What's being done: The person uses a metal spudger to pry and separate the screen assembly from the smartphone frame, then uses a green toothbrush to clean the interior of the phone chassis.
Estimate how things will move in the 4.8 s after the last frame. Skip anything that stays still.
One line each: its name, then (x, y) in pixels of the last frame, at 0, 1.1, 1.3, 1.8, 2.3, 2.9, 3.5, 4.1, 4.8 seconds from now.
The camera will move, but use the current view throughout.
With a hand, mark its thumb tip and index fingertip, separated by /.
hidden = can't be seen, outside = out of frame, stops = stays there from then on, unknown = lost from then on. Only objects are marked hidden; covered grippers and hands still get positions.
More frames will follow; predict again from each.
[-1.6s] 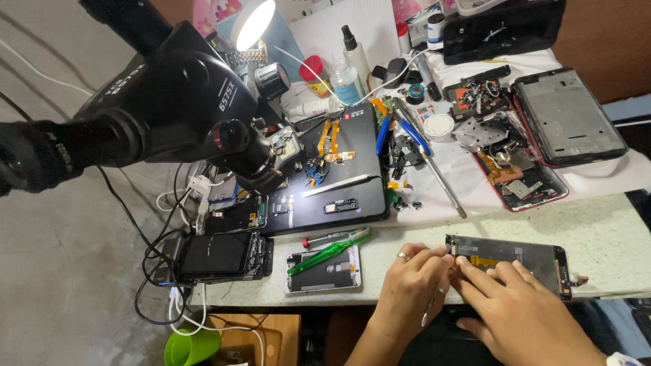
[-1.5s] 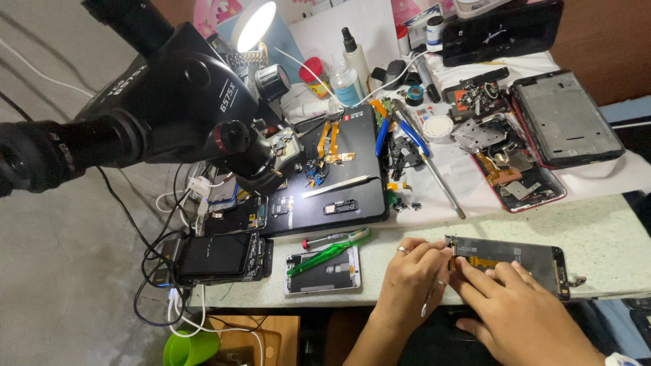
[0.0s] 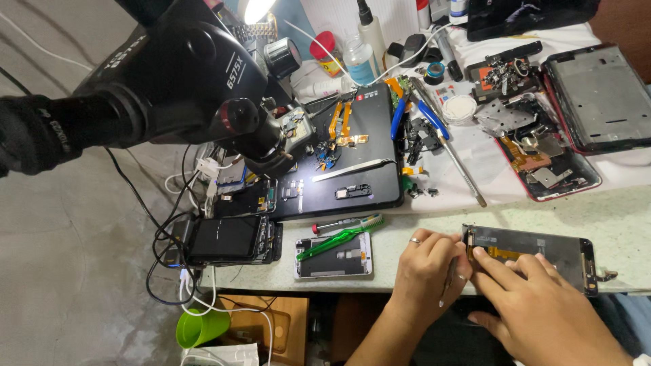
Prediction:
metal spudger: (449, 280) (443, 284) (442, 288) (441, 286) (436, 248) (444, 244) (437, 244) (442, 227) (441, 249)
left hand: (462, 261)/(458, 254) (461, 267)/(456, 258) (461, 268)/(454, 260) (458, 264)/(452, 260) (449, 251)/(457, 235) (453, 249)/(457, 249) (444, 252)/(450, 247) (440, 249)/(450, 246) (443, 255)/(450, 253)
right hand: (476, 324)/(477, 267) (472, 321)/(475, 262) (476, 325)/(477, 261) (469, 320)/(471, 259) (481, 315)/(476, 283) (517, 315)/(482, 291) (496, 309)/(472, 289) (496, 316)/(483, 297) (499, 314)/(484, 295)

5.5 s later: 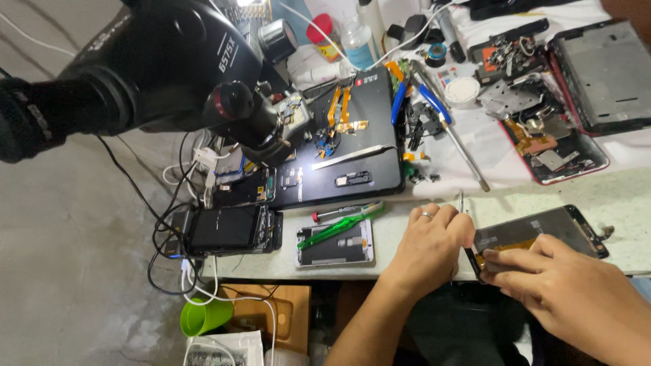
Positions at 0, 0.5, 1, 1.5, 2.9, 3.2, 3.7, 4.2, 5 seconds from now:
phone screen assembly with orange flex cable: (535, 244) (531, 245) (526, 264) (534, 289) (558, 263) (558, 263) (570, 254) (565, 266) (477, 184)
metal spudger: (459, 234) (444, 242) (445, 277) (452, 307) (461, 300) (453, 301) (438, 297) (441, 285) (409, 236)
left hand: (454, 241)/(464, 238) (445, 253)/(453, 248) (449, 295)/(451, 296) (479, 317)/(460, 331) (474, 298)/(469, 310) (470, 288)/(461, 307) (495, 318)/(446, 302) (482, 292)/(450, 289) (442, 227)/(422, 236)
right hand: (514, 300)/(494, 285) (509, 305)/(491, 290) (522, 317)/(487, 280) (550, 331)/(528, 305) (560, 332)/(530, 304) (568, 337)/(532, 299) (567, 326)/(539, 291) (555, 337)/(531, 314) (552, 226)/(564, 191)

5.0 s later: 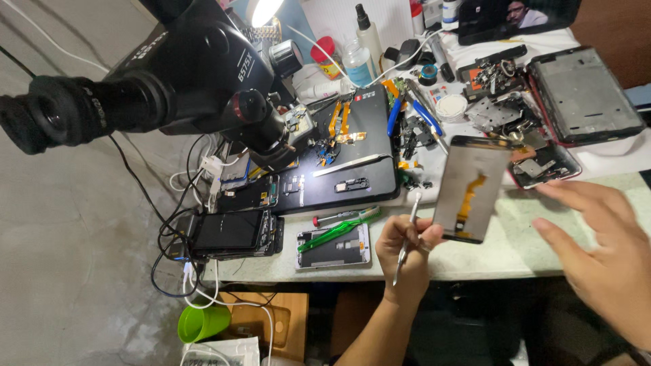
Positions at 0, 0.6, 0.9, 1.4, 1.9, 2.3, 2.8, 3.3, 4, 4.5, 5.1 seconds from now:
phone screen assembly with orange flex cable: (470, 190) (458, 194) (453, 195) (461, 199) (470, 203) (469, 204) (480, 225) (493, 233) (499, 236) (498, 241) (502, 249)
left hand: (438, 230)/(419, 239) (436, 231)/(421, 240) (435, 229)/(420, 240) (436, 233)/(420, 242) (440, 241)/(422, 250) (436, 239)/(417, 248) (430, 245)/(417, 250) (432, 244)/(421, 250) (440, 240)/(430, 249) (440, 242)/(429, 251) (443, 246)/(432, 253)
right hand: (539, 227)/(549, 194) (468, 190)/(468, 171) (485, 187)/(484, 181) (493, 191)/(495, 166) (508, 201)/(522, 183) (503, 214)/(533, 183) (504, 231)/(516, 192) (555, 227)/(561, 200) (560, 222)/(563, 210) (566, 229)/(572, 222) (571, 253)/(568, 222)

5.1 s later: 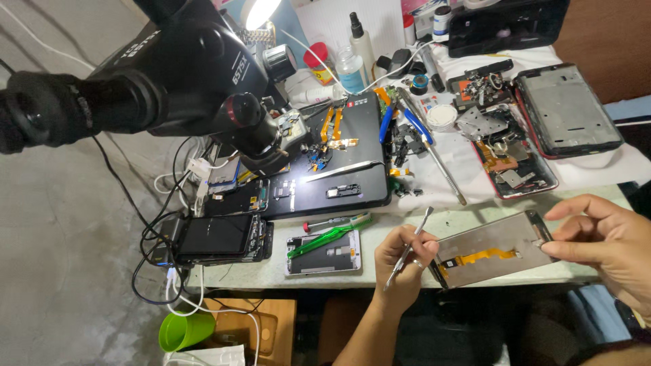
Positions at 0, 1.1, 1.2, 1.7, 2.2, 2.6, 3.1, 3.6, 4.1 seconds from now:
phone screen assembly with orange flex cable: (490, 249) (452, 280) (419, 274) (184, 258) (207, 239) (197, 240) (201, 244) stops
metal spudger: (408, 248) (376, 295) (333, 306) (194, 321) (215, 289) (215, 292) (225, 280) (258, 284) (307, 247)
left hand: (434, 246)/(423, 253) (403, 311)/(387, 308) (362, 307)/(345, 307) (205, 285)/(193, 298) (227, 258)/(212, 270) (219, 260)/(210, 274) (227, 253)/(220, 261) (264, 245)/(256, 251) (310, 244)/(311, 244)

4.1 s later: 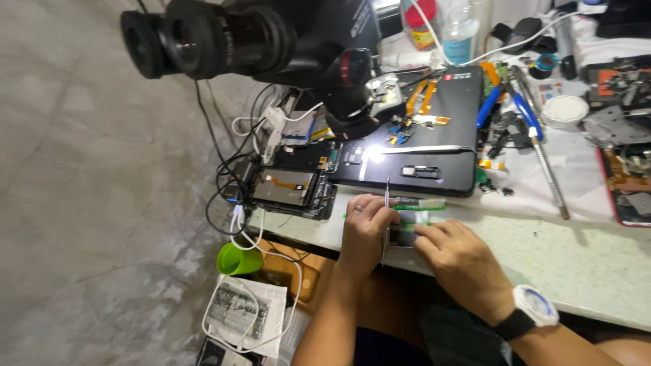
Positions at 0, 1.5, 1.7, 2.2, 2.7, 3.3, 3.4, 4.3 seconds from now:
metal spudger: (387, 219) (407, 213) (412, 214) (432, 237) (449, 262) (465, 299) (466, 290) (444, 262)
green toothbrush: (401, 208) (426, 202) (435, 205) (451, 234) (439, 223) stops
white phone chassis: (405, 232) (532, 267) (532, 267) (541, 271) stops
left hand: (389, 216)/(391, 216) (414, 217)/(421, 214) (420, 219)/(425, 216) (437, 233)/(444, 233) (463, 271)/(460, 270) (473, 284)/(468, 285) (478, 284)/(473, 283) (469, 258)/(457, 258)
right hand: (428, 254)/(423, 245) (577, 303)/(575, 282) (564, 281)/(567, 266) (476, 274)/(477, 261) (477, 273)/(483, 262) stops

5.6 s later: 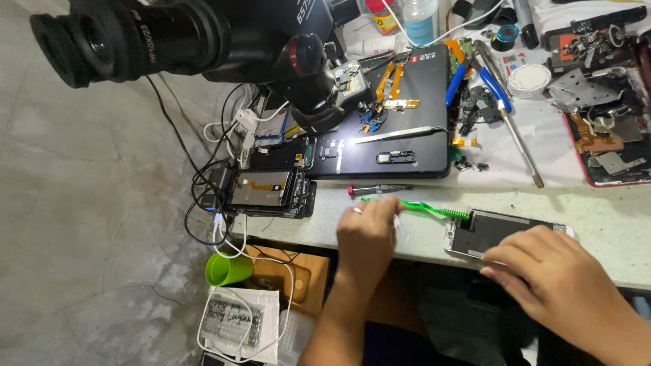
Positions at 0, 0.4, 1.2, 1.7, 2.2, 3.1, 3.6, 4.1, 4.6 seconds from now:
metal spudger: (395, 219) (432, 209) (556, 124) (551, 131) stops
green toothbrush: (415, 206) (415, 206) (426, 208) (427, 205) (432, 232) (441, 254) (424, 252) (417, 243) (487, 228)
white phone chassis: (508, 239) (512, 240) (512, 240) (512, 240) (514, 242) (516, 237) (519, 237) (518, 239) (523, 238)
left hand: (396, 205)/(392, 208) (424, 205)/(417, 204) (435, 196)/(436, 194) (411, 204)/(421, 196) (427, 246)/(432, 236) (441, 270)/(445, 254) (432, 259)/(435, 252) (432, 257)/(435, 244) (489, 253)/(497, 239)
right hand: (490, 281)/(495, 264) (477, 256)/(481, 226) (578, 149)/(586, 156) (540, 261)/(549, 207) (552, 275)/(539, 229) (560, 285)/(548, 223) (562, 281)/(562, 214) (563, 282)/(566, 212) (554, 283)/(580, 188)

